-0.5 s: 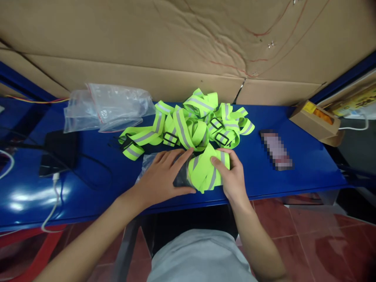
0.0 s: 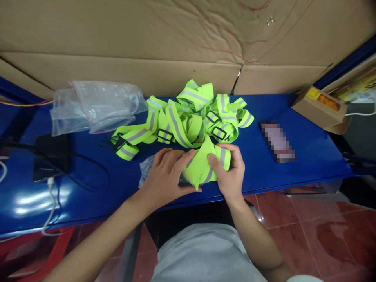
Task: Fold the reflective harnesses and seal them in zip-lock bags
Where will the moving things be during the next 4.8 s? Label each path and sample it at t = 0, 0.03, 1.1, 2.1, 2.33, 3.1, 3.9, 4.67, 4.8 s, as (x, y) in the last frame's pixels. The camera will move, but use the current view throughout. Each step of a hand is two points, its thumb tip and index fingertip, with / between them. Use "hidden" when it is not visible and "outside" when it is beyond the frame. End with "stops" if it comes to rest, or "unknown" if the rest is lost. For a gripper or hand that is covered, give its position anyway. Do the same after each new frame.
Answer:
neon green reflective harness: (206, 164) (206, 164) (204, 171) (194, 178) (147, 175) (177, 165) (187, 163) (183, 171) (182, 171)
clear zip-lock bag: (162, 170) (162, 170) (157, 178) (151, 179) (144, 177) (172, 174) (186, 166) (184, 171) (183, 171)
left hand: (199, 187)/(194, 152) (199, 186)/(194, 151) (200, 192)/(196, 148) (196, 189)/(213, 156) (194, 176)/(217, 152) (192, 163)/(185, 150) (194, 156)/(193, 141) (194, 162)/(196, 143) (195, 161)/(197, 142)
right hand: (210, 156)/(217, 148) (210, 156)/(217, 148) (207, 166)/(216, 160) (195, 188)/(194, 192) (188, 172)/(186, 177) (183, 164)/(190, 168) (192, 145)/(199, 153) (198, 147)/(192, 150) (195, 149)/(191, 144)

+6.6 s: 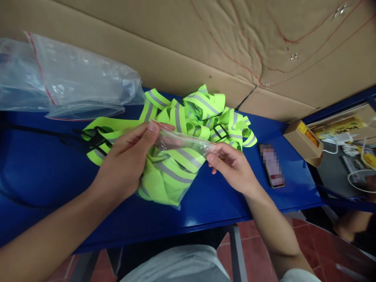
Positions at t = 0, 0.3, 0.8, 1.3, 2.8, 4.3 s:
neon green reflective harness: (169, 174) (170, 175) (172, 177) (174, 175) (177, 189) (176, 205)
clear zip-lock bag: (173, 166) (174, 167) (175, 169) (177, 166) (180, 179) (177, 199)
left hand: (163, 122)/(170, 130) (163, 124)/(171, 130) (178, 137)/(179, 135) (166, 131)/(176, 134) (178, 143)/(189, 145) (192, 158)/(201, 154)
right hand: (207, 157)/(208, 156) (209, 152)/(211, 156) (210, 151)/(212, 155) (212, 151)/(218, 157) (205, 162)/(208, 164) (199, 167)/(202, 169)

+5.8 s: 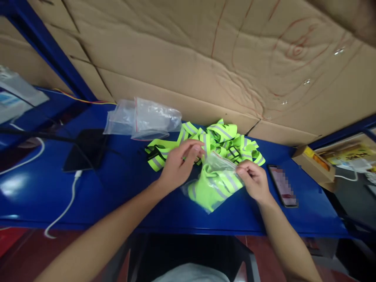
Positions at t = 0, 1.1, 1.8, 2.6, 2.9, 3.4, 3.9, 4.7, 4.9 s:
neon green reflective harness: (213, 186) (269, 139) (268, 143) (271, 148) stops
clear zip-lock bag: (214, 182) (272, 139) (270, 144) (272, 149) stops
neon green reflective harness: (162, 150) (162, 150) (179, 142) (164, 136) (173, 145) (199, 111) (239, 79) (276, 145) (212, 117)
left hand: (199, 145)/(204, 145) (196, 151)/(196, 143) (186, 147)/(185, 139) (146, 113)/(156, 113) (134, 115)/(165, 114) unknown
right hand: (236, 169)/(238, 174) (279, 142)/(276, 140) (263, 146)/(272, 141) (260, 151)/(262, 143) (174, 225)/(186, 159) (233, 146)/(217, 145) outside outside (280, 145)/(273, 133)

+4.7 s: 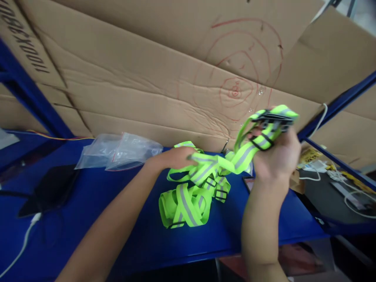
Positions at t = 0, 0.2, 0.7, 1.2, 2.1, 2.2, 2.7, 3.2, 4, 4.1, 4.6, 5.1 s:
neon green reflective harness: (226, 159) (189, 142) (176, 150) (165, 157) (177, 193) (178, 191) (174, 194) (171, 200) (154, 198) (154, 198) (163, 224) (155, 228)
neon green reflective harness: (185, 206) (185, 206) (189, 186) (193, 169) stops
right hand: (281, 118)/(272, 113) (230, 159)/(225, 151) (185, 199)/(188, 177) (177, 195)/(180, 171) (236, 209)/(241, 190) (234, 212)/(237, 192) (229, 218)/(227, 202) (230, 219)/(232, 197) (223, 221)/(222, 205) (224, 219)/(224, 205) (174, 225)/(169, 194) (186, 197)/(182, 198)

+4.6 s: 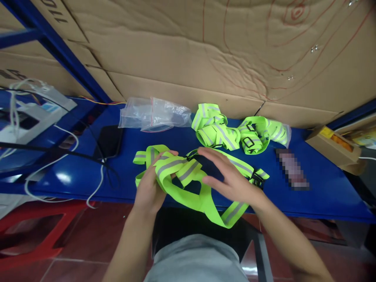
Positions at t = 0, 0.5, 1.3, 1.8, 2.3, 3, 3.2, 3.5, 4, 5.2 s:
neon green reflective harness: (191, 179) (185, 179) (190, 184) (194, 182) (208, 183) (203, 158) (205, 165) (203, 160) (208, 160) (240, 167)
left hand: (166, 157)/(176, 154) (149, 167)/(154, 158) (183, 191)/(172, 166) (170, 188)/(178, 174) (220, 169)/(221, 150) (162, 115)/(159, 109) (174, 133)/(170, 119) (166, 179)/(160, 157) (154, 150)/(156, 147) (169, 132)/(169, 129)
right hand: (201, 180)/(195, 154) (211, 159)/(207, 159) (227, 147)/(217, 135) (242, 153)/(228, 139) (249, 191)/(263, 179) unknown

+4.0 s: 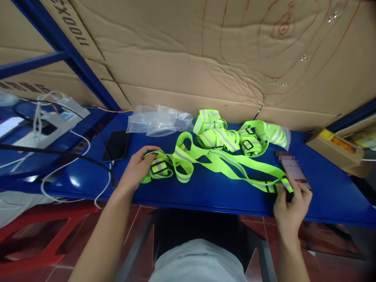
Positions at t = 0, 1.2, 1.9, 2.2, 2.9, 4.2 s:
neon green reflective harness: (209, 162) (237, 166) (219, 164) (214, 165) (211, 163) (213, 158)
left hand: (158, 153)/(160, 150) (171, 134)/(172, 132) (174, 149)/(173, 132) (171, 146)/(172, 150) (159, 160)/(163, 146) (169, 143)/(164, 121)
right hand: (282, 185)/(288, 175) (322, 147)/(339, 131) (262, 170)/(266, 158) (264, 170)/(265, 161) (256, 169)/(268, 158) (178, 131)/(193, 132)

